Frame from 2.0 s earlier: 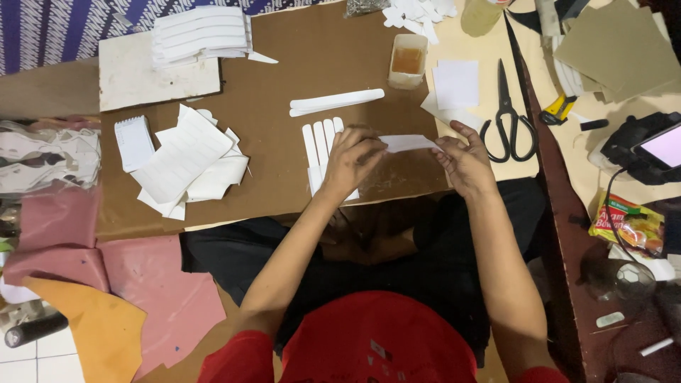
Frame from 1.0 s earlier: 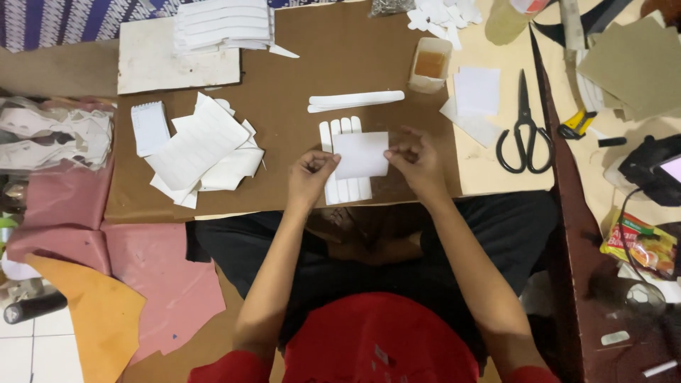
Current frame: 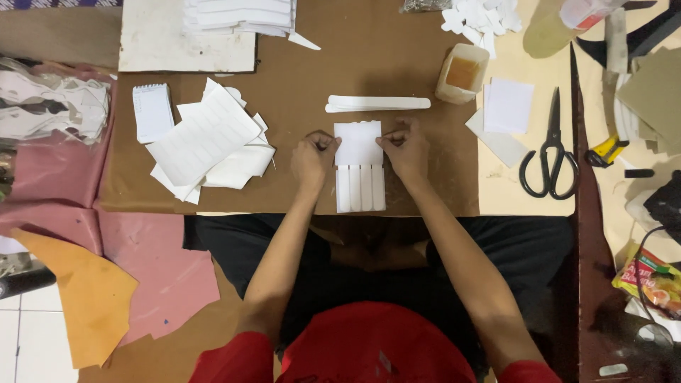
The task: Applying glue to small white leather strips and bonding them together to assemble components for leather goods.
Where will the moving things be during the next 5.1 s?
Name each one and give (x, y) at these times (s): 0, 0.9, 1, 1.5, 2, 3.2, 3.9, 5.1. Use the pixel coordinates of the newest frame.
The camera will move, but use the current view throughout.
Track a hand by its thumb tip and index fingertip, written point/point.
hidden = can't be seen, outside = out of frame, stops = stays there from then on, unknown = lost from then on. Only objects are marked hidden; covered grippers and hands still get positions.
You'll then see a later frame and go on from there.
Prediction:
left hand: (336, 142)/(332, 148) (336, 140)/(334, 148) (335, 140)/(333, 147) (334, 141)/(331, 147) (346, 141)/(355, 123) (354, 148)/(347, 123) (349, 147)/(341, 121) (331, 136)/(320, 116)
right hand: (379, 139)/(397, 121) (380, 138)/(397, 124) (380, 138)/(397, 124) (380, 138)/(397, 122) (378, 136)/(381, 116) (366, 146)/(369, 112) (366, 142)/(365, 110) (366, 142)/(373, 105)

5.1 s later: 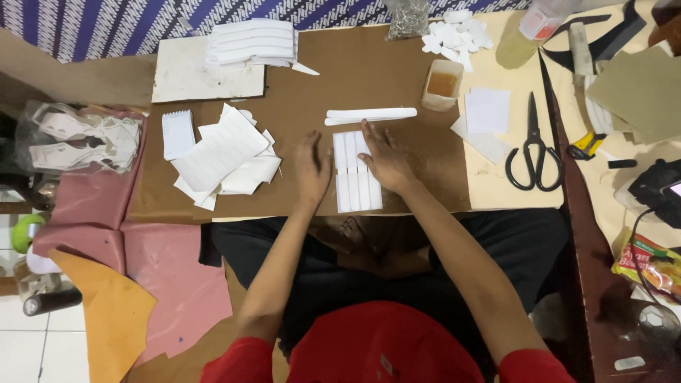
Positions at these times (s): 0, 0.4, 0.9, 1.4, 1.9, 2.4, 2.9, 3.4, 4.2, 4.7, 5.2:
left hand: (330, 148)/(319, 132) (371, 166)/(367, 167) (394, 181)/(407, 175) (389, 169)/(394, 173) (398, 178)/(397, 180) (388, 168)/(386, 189) (401, 177)/(397, 177) (388, 175)/(399, 168) (397, 171)/(404, 171) (392, 171)/(395, 181) (373, 162)/(377, 155)
right hand: (361, 153)/(365, 121) (409, 161)/(420, 136) (425, 159)/(440, 142) stops

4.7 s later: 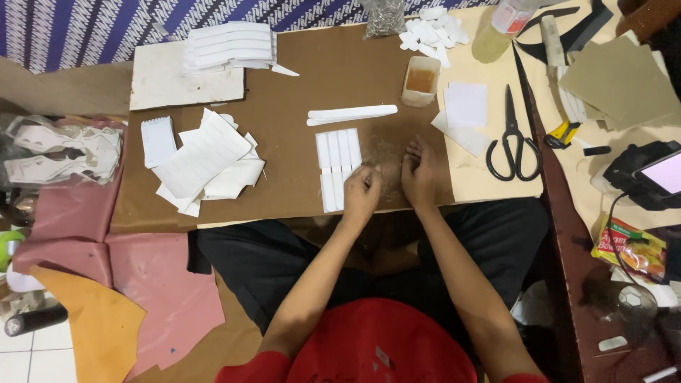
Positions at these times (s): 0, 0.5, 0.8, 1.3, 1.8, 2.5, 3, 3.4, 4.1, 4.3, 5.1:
left hand: (376, 171)/(379, 180) (357, 163)/(360, 156) (368, 169)/(366, 168) (358, 158)/(362, 172) (381, 171)/(379, 148) (388, 171)/(387, 170) (385, 162)/(386, 156) (395, 120)/(390, 107) (420, 112)/(410, 67) (418, 111)/(410, 65) (411, 105)/(402, 85)
right hand: (408, 158)/(418, 138) (408, 159)/(418, 138) (408, 158)/(418, 139) (408, 158)/(417, 138) (407, 158)/(417, 138) (407, 159)/(415, 138) (406, 158)/(416, 138) (420, 145)/(427, 127) (434, 101)/(444, 77) (430, 104)/(432, 84) (432, 154)/(438, 144)

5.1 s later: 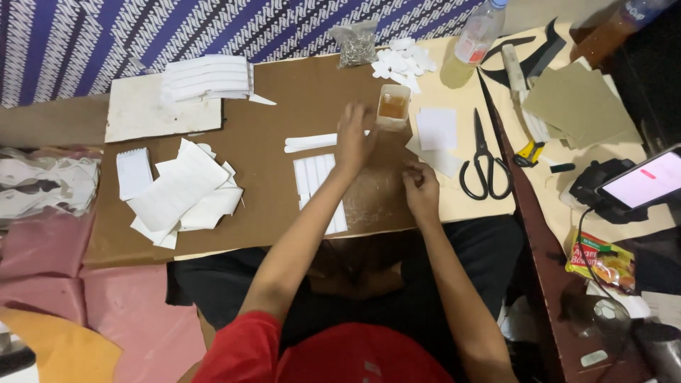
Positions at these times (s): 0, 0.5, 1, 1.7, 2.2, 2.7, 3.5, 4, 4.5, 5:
left hand: (381, 128)/(371, 110) (378, 127)/(372, 92) (388, 127)/(383, 80) (391, 128)/(386, 81) (387, 124)/(385, 82) (387, 122)/(386, 79) (389, 125)/(388, 79) (385, 124)/(383, 82) (398, 119)/(387, 73) (385, 134)/(370, 116)
right hand: (404, 175)/(409, 164) (415, 127)/(407, 124) (405, 128)/(402, 104) (383, 131)/(388, 117) (388, 133)/(397, 102) (390, 134)/(392, 115) (387, 132)/(399, 109) (383, 125)/(405, 96) (399, 139)/(404, 121) (401, 167)/(398, 165)

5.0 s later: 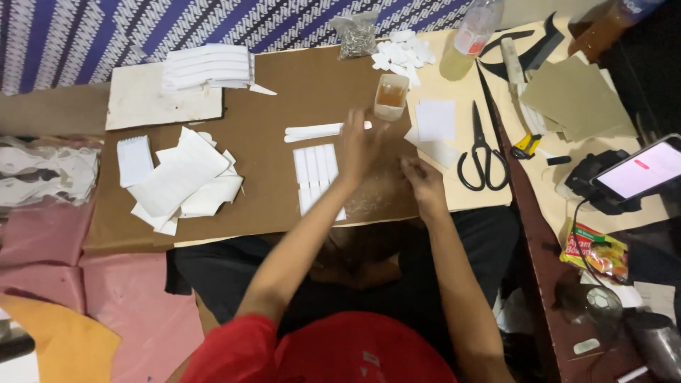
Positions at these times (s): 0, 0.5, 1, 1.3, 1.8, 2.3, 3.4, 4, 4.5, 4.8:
left hand: (388, 128)/(373, 109) (385, 178)/(386, 186) (367, 180)/(373, 185) (370, 183)/(378, 191) (377, 182)/(382, 189) (371, 178)/(383, 190) (401, 201)/(390, 199) (396, 202)/(402, 199) (393, 211)/(398, 210) (385, 192)/(378, 208)
right hand: (405, 160)/(401, 158) (393, 186)/(385, 189) (385, 188)/(385, 190) (392, 182)/(391, 206) (387, 188)/(377, 183) (392, 180)/(387, 190) (425, 180)/(404, 176) (448, 179)/(391, 193) (412, 189)/(412, 193) (424, 183)/(417, 180)

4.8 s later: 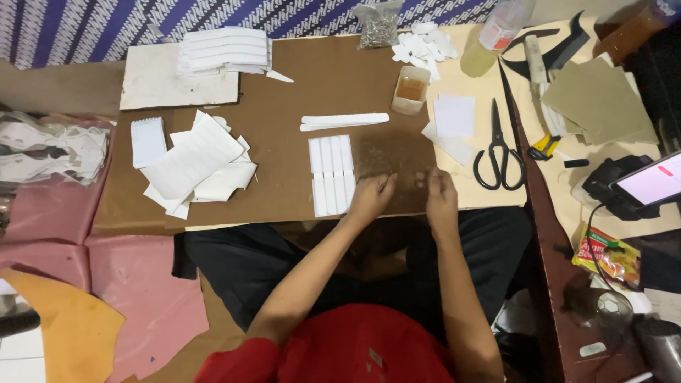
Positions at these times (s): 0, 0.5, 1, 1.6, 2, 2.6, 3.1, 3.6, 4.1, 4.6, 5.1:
thin white square sheet: (331, 153) (331, 153) (331, 153) (332, 156) (332, 156) (344, 148) (350, 160) (380, 162) (396, 194) (381, 169) (376, 170)
panel of four white leather strips: (332, 174) (332, 174) (332, 174) (334, 176) (334, 176) (344, 167) (350, 176) (351, 160) (369, 182) (354, 167) (349, 166)
left hand: (393, 180)/(385, 196) (412, 188)/(412, 201) (353, 175)/(340, 162) (324, 159)/(311, 159) (325, 156)/(313, 159) (341, 150)/(339, 146) (348, 150)/(345, 144) (365, 189)/(367, 190) (328, 161)/(333, 157) (302, 166)/(317, 153) (339, 184)/(332, 163)
right hand: (432, 171)/(425, 169) (418, 175)/(429, 154) (400, 183)/(407, 174) (377, 186)/(378, 181) (376, 187)/(379, 180) (361, 149)/(364, 148) (355, 177)/(366, 167) (402, 160)/(379, 162) (421, 142)/(395, 141) (385, 172)/(390, 160) (374, 162)/(380, 157)

